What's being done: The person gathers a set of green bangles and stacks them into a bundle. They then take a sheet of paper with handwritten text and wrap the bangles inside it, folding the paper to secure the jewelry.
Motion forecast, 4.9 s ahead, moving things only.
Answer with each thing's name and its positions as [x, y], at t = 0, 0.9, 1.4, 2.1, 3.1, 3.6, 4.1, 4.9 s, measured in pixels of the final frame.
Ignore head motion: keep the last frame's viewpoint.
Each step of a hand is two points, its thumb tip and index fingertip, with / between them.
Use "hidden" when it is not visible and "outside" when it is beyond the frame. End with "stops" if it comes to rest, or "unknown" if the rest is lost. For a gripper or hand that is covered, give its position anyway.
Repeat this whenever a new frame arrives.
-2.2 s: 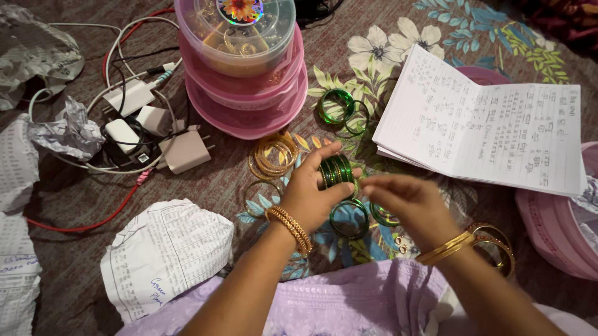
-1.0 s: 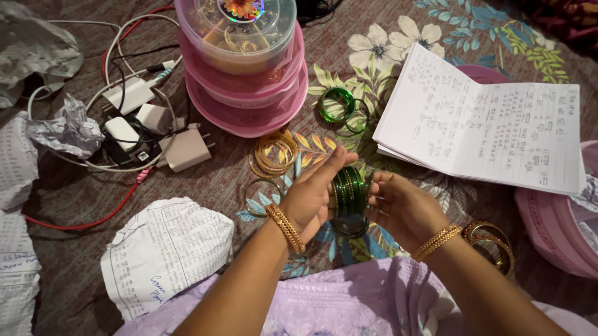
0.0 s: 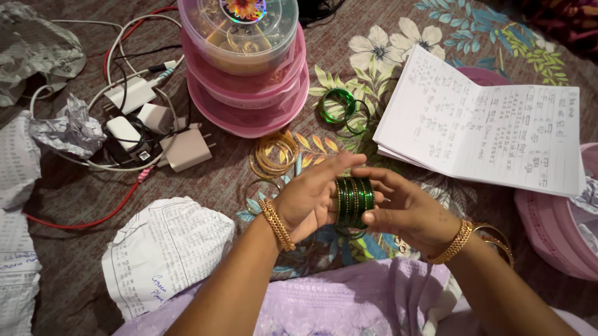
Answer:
stack of green bangles: [354, 201] [354, 201] [334, 187] [335, 183] [324, 184] [328, 187] [332, 186] [338, 188]
green glass bangle: [350, 229] [350, 229] [350, 229] [350, 229] [347, 217] [352, 184] [352, 185] hidden
left hand: [343, 158]/[364, 160] [349, 184]/[365, 162] [324, 142]/[333, 151] [304, 133]/[338, 152] [295, 133]/[320, 148] [303, 135]/[323, 152] [307, 137]/[329, 154] [361, 213]/[340, 157]
right hand: [368, 217]/[355, 174] [361, 223]/[352, 175] [401, 159]/[383, 160] [354, 215]/[344, 201] [346, 242]/[348, 230] [362, 197]/[363, 198] [357, 206]/[356, 201] [425, 154]/[421, 160]

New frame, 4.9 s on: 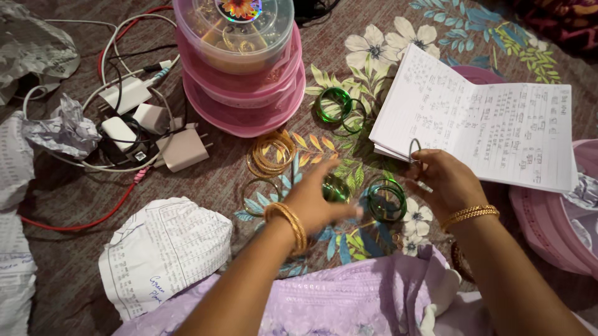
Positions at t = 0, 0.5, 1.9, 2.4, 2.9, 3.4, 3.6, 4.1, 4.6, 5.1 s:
stack of green bangles: [335, 188] [361, 218] [351, 195] [358, 197] [335, 180] stops
thin gold bangle: hidden hidden hidden hidden hidden hidden [380, 206] [384, 190] [356, 183] [355, 182]
left hand: [359, 212]/[338, 157] [351, 233]/[364, 187] [325, 196]/[313, 143] [331, 148]/[354, 146] [319, 137]/[351, 148] [310, 135]/[347, 156] [309, 136]/[341, 148] [337, 189]/[348, 151] [324, 153]/[344, 150] [320, 147]/[346, 150]
right hand: [422, 154]/[419, 160] [377, 181]/[373, 183] [342, 219]/[337, 209] [354, 235]/[343, 211] [370, 212]/[368, 186] [372, 221]/[378, 214] [379, 208]/[381, 206] [384, 184]/[382, 181] [371, 197]/[363, 191] [369, 204]/[363, 198]

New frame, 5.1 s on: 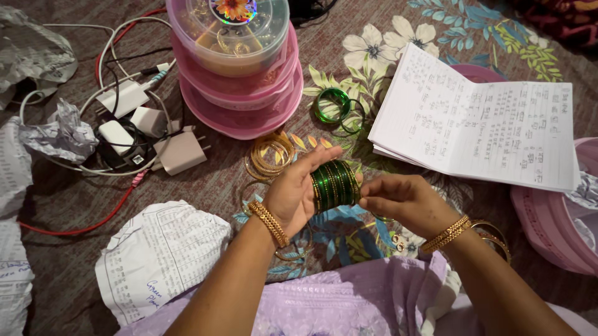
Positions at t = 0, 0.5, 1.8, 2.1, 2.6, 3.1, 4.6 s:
stack of green bangles: [335, 185] [332, 184] [332, 201] [339, 196] [345, 193] [354, 192] [345, 196]
green glass bangle: [381, 200] [380, 200] [344, 196] hidden hidden hidden hidden
left hand: [317, 149]/[343, 150] [313, 144]/[340, 150] [337, 181]/[340, 178] [324, 160]/[342, 173] [329, 162]/[352, 171] [328, 166]/[351, 168] [305, 151]/[362, 178]
right hand: [368, 204]/[361, 199] [380, 219]/[382, 216] [363, 189]/[363, 185] [340, 219]/[345, 197] [335, 217]/[340, 202] [350, 206]/[352, 204] [350, 236]/[351, 208]

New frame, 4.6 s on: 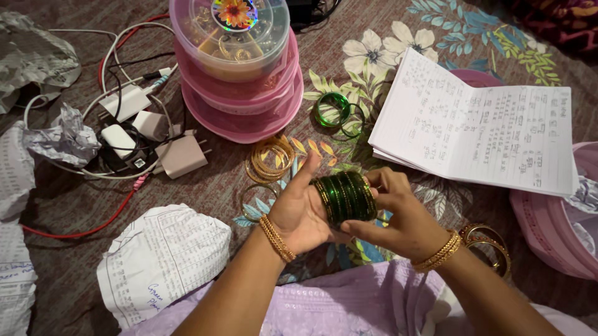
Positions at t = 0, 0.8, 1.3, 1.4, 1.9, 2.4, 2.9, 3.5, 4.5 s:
stack of green bangles: [345, 197] [337, 189] [335, 193] [335, 198] [340, 198] [341, 198] [349, 191] [339, 180] [345, 192]
left hand: [306, 152]/[362, 179] [313, 151]/[353, 170] [344, 192]/[352, 190] [343, 184]/[353, 191] [325, 163]/[356, 184] [348, 197]/[356, 199] [356, 205]/[366, 200] [350, 191]/[349, 192] [344, 193]/[347, 183]
right hand: [349, 236]/[350, 209] [372, 214]/[374, 212] [369, 199]/[368, 192] [363, 205]/[363, 194] [378, 184]/[379, 179] [358, 204]/[359, 169] [362, 197]/[363, 166] [359, 202]/[362, 168] [373, 199]/[363, 176]

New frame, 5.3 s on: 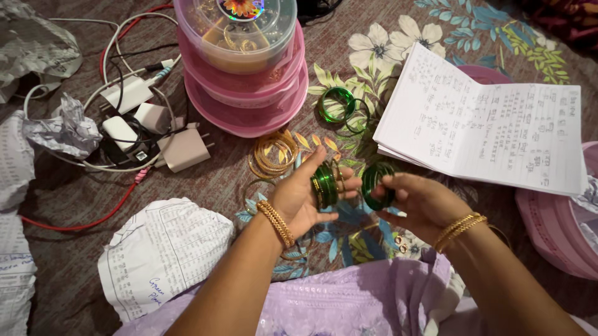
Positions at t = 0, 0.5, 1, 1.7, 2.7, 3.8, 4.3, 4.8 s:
stack of green bangles: [348, 185] [344, 182] [343, 181] [350, 190] [351, 202] [347, 191] [356, 201] [360, 194]
left hand: [318, 146]/[348, 171] [306, 142]/[351, 163] [305, 140]/[358, 165] [306, 138]/[374, 176] [330, 150]/[375, 199] [354, 214]/[333, 221] [359, 231]/[341, 231] [368, 224]/[357, 215]
right hand: [390, 180]/[388, 186] [367, 204]/[361, 192] [363, 208]/[356, 192] [386, 204]/[379, 154] [387, 164]/[363, 195] [364, 189]/[359, 195] [357, 203]/[352, 211] [371, 192]/[355, 197]

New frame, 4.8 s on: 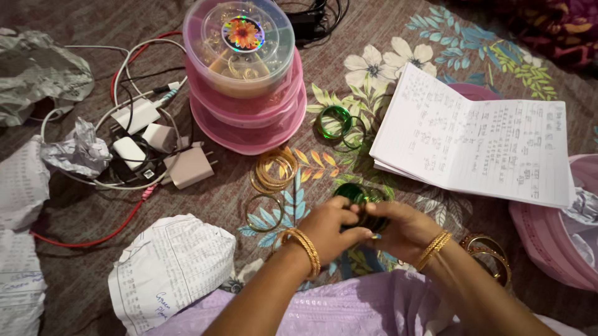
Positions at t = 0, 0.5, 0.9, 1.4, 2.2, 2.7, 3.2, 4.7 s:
stack of green bangles: [361, 205] [373, 208] [360, 221] [363, 222] [360, 217] [359, 214] [356, 213] [372, 217]
handwritten sheet of paper: [468, 142] [468, 142] [468, 142] [482, 140] [496, 137] [499, 136] [499, 135] [352, 194]
left hand: [370, 235]/[359, 226] [329, 202]/[324, 193] [336, 196]/[333, 188] [377, 165]/[367, 149] [385, 159]/[378, 157] [381, 172]/[387, 156] [380, 169]/[387, 153] [338, 206]/[324, 194]
right hand: [371, 204]/[356, 208] [371, 200]/[368, 198] [352, 219]/[347, 221] [346, 217]/[344, 217] [343, 215]/[341, 210] [340, 221]/[336, 213] [339, 222]/[336, 215] [365, 205]/[360, 207]

